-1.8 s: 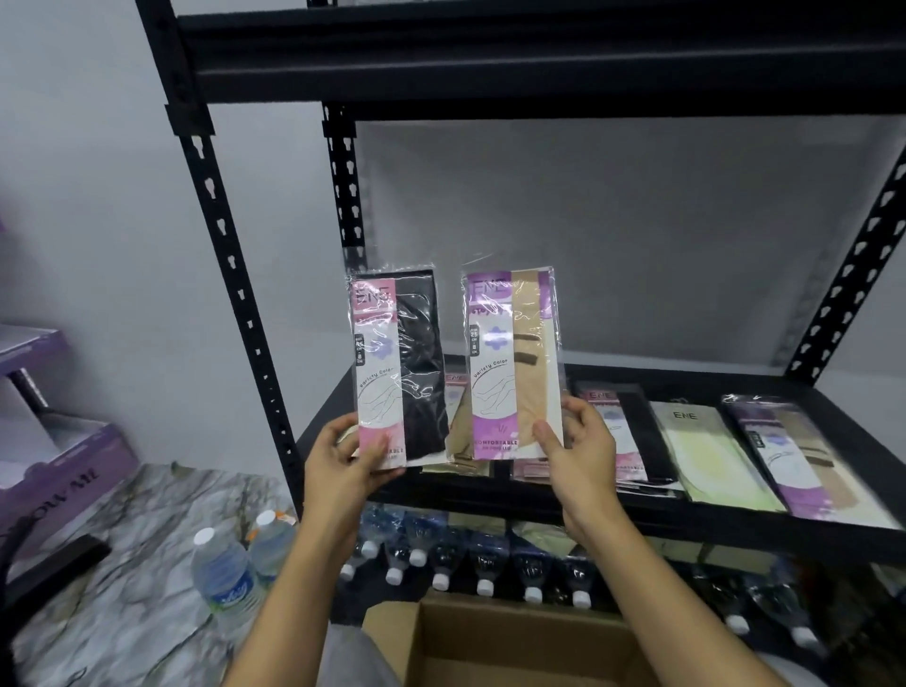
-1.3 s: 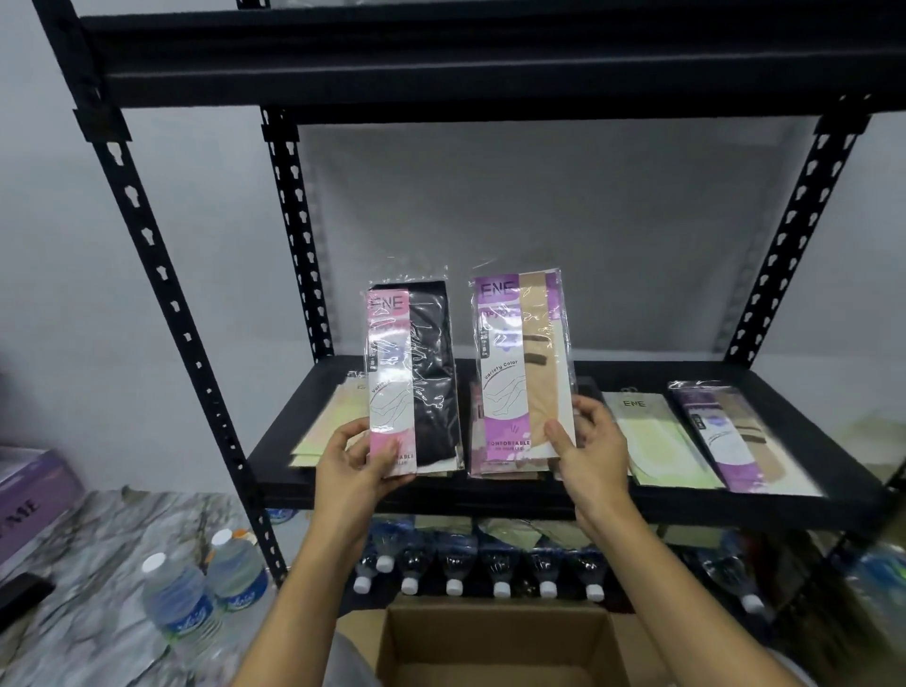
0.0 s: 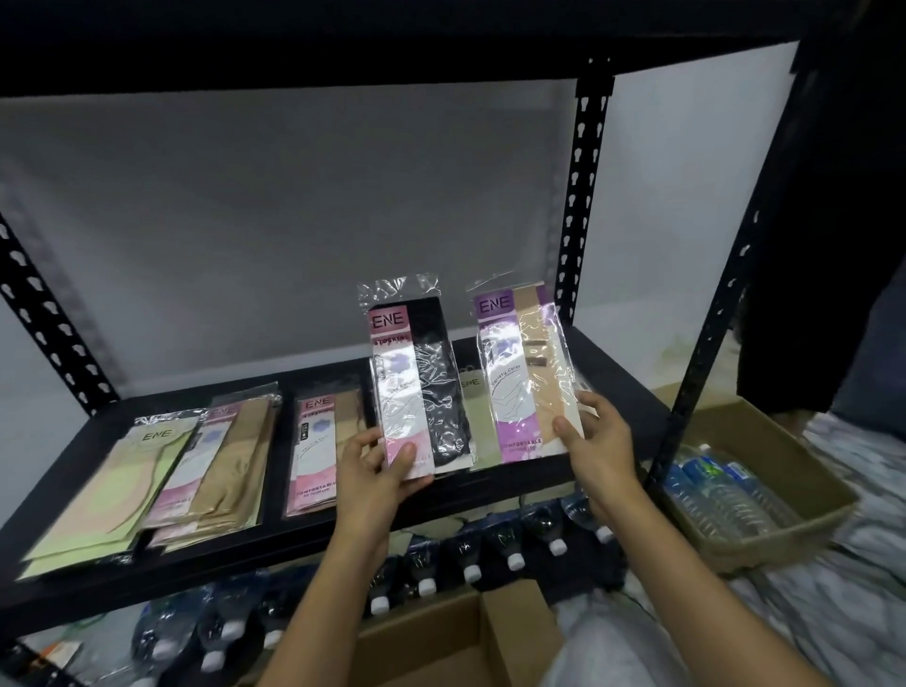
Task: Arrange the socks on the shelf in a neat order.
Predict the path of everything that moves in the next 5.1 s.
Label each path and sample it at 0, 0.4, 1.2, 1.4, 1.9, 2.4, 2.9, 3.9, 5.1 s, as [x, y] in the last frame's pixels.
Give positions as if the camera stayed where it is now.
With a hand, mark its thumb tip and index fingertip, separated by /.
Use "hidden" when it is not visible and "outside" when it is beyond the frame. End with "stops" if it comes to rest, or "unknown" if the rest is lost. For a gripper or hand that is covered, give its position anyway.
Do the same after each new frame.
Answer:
black socks pack with pink label: [418, 382] [427, 389] [420, 402] [411, 411] [393, 420] stops
beige socks pack with purple label: [527, 371] [564, 381] [555, 387] stops
green pack of pink liner socks: [113, 487] [113, 487] [113, 487] [113, 487] [113, 487] [113, 487] [113, 487] [110, 488] [183, 382]
beige socks pack with pink label: [215, 459] [215, 459] [215, 459] [215, 459] [215, 459] [215, 459] [215, 459] [188, 458] [297, 349]
left hand: [409, 448]/[387, 429] [417, 449]/[393, 431] [411, 456]/[391, 440] [404, 451]/[381, 440] [405, 448]/[380, 457] [373, 439]/[352, 441] [183, 496]/[166, 491] [64, 535]/[22, 542] [157, 482]/[132, 463]
right hand: [558, 421]/[569, 397] [592, 402]/[598, 388] [571, 421]/[574, 408] [569, 421]/[574, 407] [566, 420]/[573, 411] [569, 414]/[575, 404] [383, 424]/[391, 417] [193, 491]/[226, 472] [338, 416]/[348, 388]

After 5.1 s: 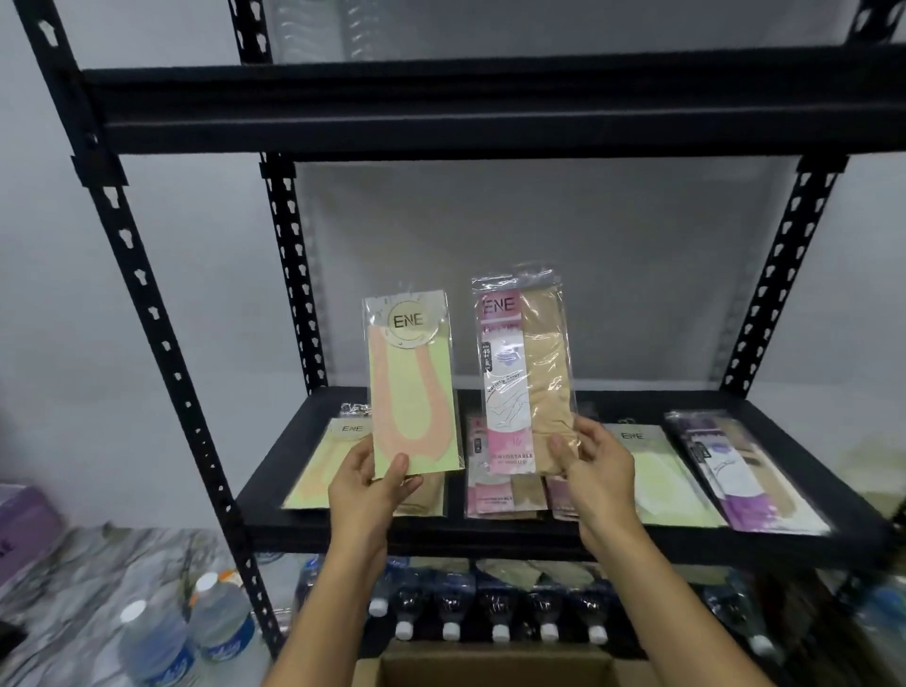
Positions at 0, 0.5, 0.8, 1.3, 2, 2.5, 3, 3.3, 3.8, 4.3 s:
green pack of pink liner socks: [412, 382] [482, 389] [501, 393] [492, 396] [468, 404] [410, 407] [377, 428] [384, 433] [408, 434] [430, 422]
beige socks pack with pink label: [525, 374] [623, 390] [651, 398] [632, 398] [588, 407] [519, 428] [504, 453] [503, 461] stops
left hand: [406, 458]/[386, 439] [472, 460]/[460, 444] [491, 463]/[481, 454] [482, 464]/[470, 453] [461, 471]/[448, 458] [400, 478]/[388, 465] [363, 493]/[345, 478] [370, 495]/[349, 479] [395, 498]/[376, 480] [420, 489]/[395, 468]
right hand: [549, 439]/[562, 417] [652, 460]/[668, 437] [683, 467]/[696, 443] [668, 469]/[677, 445] [623, 469]/[634, 447] [543, 467]/[557, 452] [527, 465]/[548, 464] [528, 470]/[534, 465] [505, 485]/[505, 483] [539, 477]/[542, 463]

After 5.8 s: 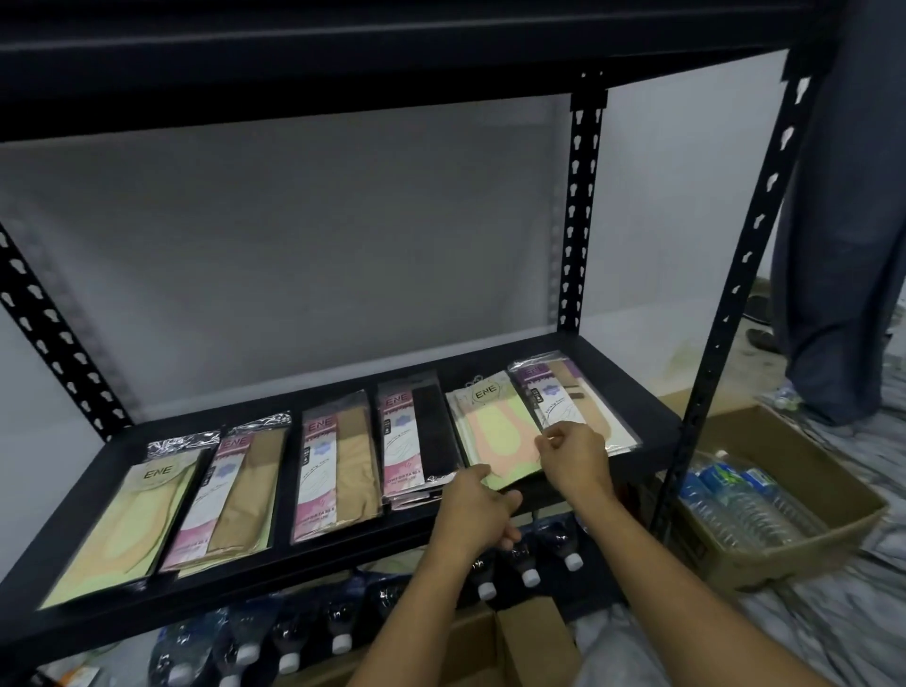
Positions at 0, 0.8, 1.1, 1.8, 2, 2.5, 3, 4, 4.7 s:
green pack of orange liner socks: [125, 525] [125, 525] [125, 525] [125, 525] [132, 523] [99, 536] [99, 484] [276, 420] [222, 455]
beige socks pack with pink label: [231, 494] [231, 494] [231, 494] [231, 494] [207, 493] [199, 499] [249, 435] [406, 396] [364, 426]
left hand: [517, 492]/[484, 462] [434, 475]/[429, 450] [290, 490]/[286, 470] [81, 574]/[51, 567] [89, 572]/[60, 578] [59, 580]/[45, 585] [62, 571]/[54, 558] [254, 502]/[239, 488] [192, 539]/[183, 527]
right hand: [540, 436]/[543, 437] [469, 434]/[475, 429] [365, 459]/[372, 451] [200, 525]/[240, 521] [209, 527]/[241, 529] [205, 511]/[228, 507] [280, 465]/[291, 446] [436, 430]/[444, 412] [385, 449]/[398, 433]

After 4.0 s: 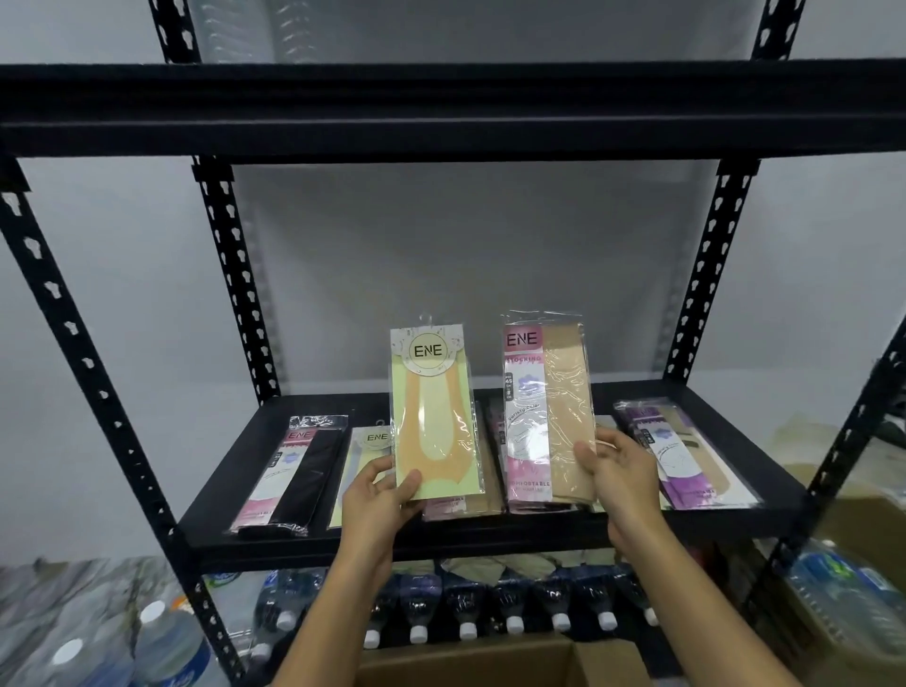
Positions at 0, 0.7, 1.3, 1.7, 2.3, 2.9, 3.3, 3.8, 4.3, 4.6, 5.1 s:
green pack of orange liner socks: [432, 411] [380, 431] [345, 459] [341, 459] [349, 452] [429, 423] [504, 415] [615, 447] [616, 466] [611, 465] [609, 460]
beige socks pack with pink label: [546, 411] [493, 431] [453, 456] stops
left hand: [418, 474]/[405, 460] [362, 495]/[352, 483] [325, 510]/[316, 499] [322, 513]/[311, 504] [331, 506]/[322, 496] [410, 485]/[399, 468] [461, 487]/[452, 478] [484, 503]/[478, 484] stops
right hand: [577, 445]/[584, 431] [519, 454]/[528, 443] [479, 460]/[493, 464] [468, 467]/[457, 462] [467, 465]/[468, 455] [449, 450]/[449, 449] [523, 444]/[527, 444] [641, 468]/[640, 468] [650, 472]/[659, 479] [654, 476]/[659, 479] [644, 460]/[658, 465]

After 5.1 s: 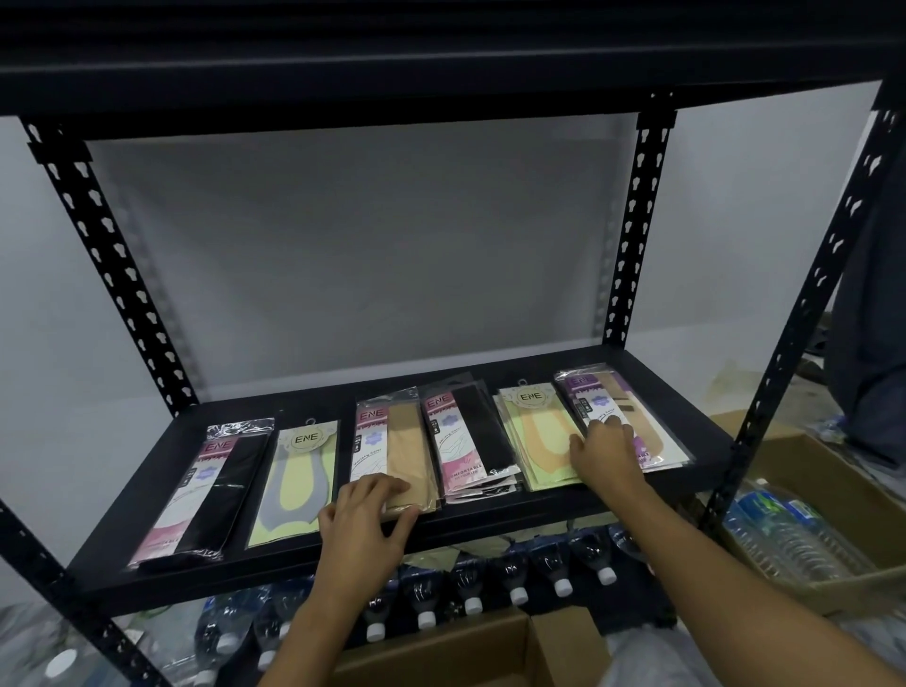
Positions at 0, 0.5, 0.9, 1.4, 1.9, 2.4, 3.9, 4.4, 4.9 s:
black socks pack with pink label: [205, 493] [205, 493] [205, 493] [205, 493] [193, 504] [201, 458] [440, 408] [440, 412] [432, 414]
green pack of grey liner socks: [294, 482] [294, 482] [294, 482] [294, 482] [255, 482] [306, 438] [556, 395] [548, 422] [542, 432]
left hand: [416, 503]/[409, 486] [386, 500]/[384, 485] [255, 529]/[252, 508] [165, 532]/[145, 516] [168, 553]/[154, 542] [174, 543]/[160, 518] [434, 478]/[416, 453] [438, 471]/[419, 448] [433, 475]/[412, 451]
right hand: [579, 431]/[595, 433] [450, 447]/[455, 437] [332, 485]/[339, 469] [275, 498]/[311, 491] [266, 495]/[297, 476] [344, 442]/[349, 434] [586, 409]/[592, 399] [570, 420]/[576, 427] [577, 452]/[566, 429]

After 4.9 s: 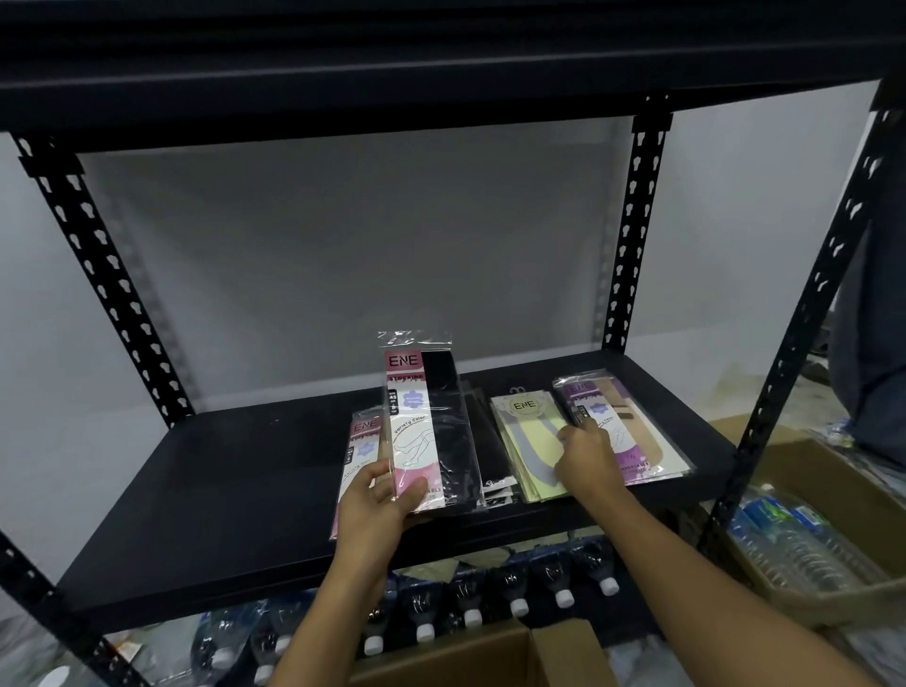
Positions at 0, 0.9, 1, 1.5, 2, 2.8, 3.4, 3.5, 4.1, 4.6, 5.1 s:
beige socks pack with pink label: [362, 453] [362, 453] [362, 453] [362, 453] [362, 453] [362, 453] [365, 464] [363, 465] [328, 473] [288, 487] [280, 488]
black socks pack with pink label: [426, 425] [462, 441] stops
left hand: [426, 488]/[405, 464] [470, 462]/[449, 450] [470, 463]/[449, 456] [460, 454]/[445, 441] [401, 470]/[392, 449] [365, 482]/[367, 495] [357, 487]/[351, 481] [357, 488]/[348, 481] [316, 500]/[315, 489] [280, 512]/[269, 492] [268, 543]/[253, 508]
right hand: [575, 462]/[564, 438] [560, 443]/[567, 437] [559, 443]/[565, 440] [558, 440]/[568, 427] [458, 453]/[467, 430] [395, 469]/[423, 472] [379, 483]/[412, 494] [378, 482]/[415, 487] [339, 485]/[383, 490] [313, 519]/[330, 489] [306, 525]/[322, 486]

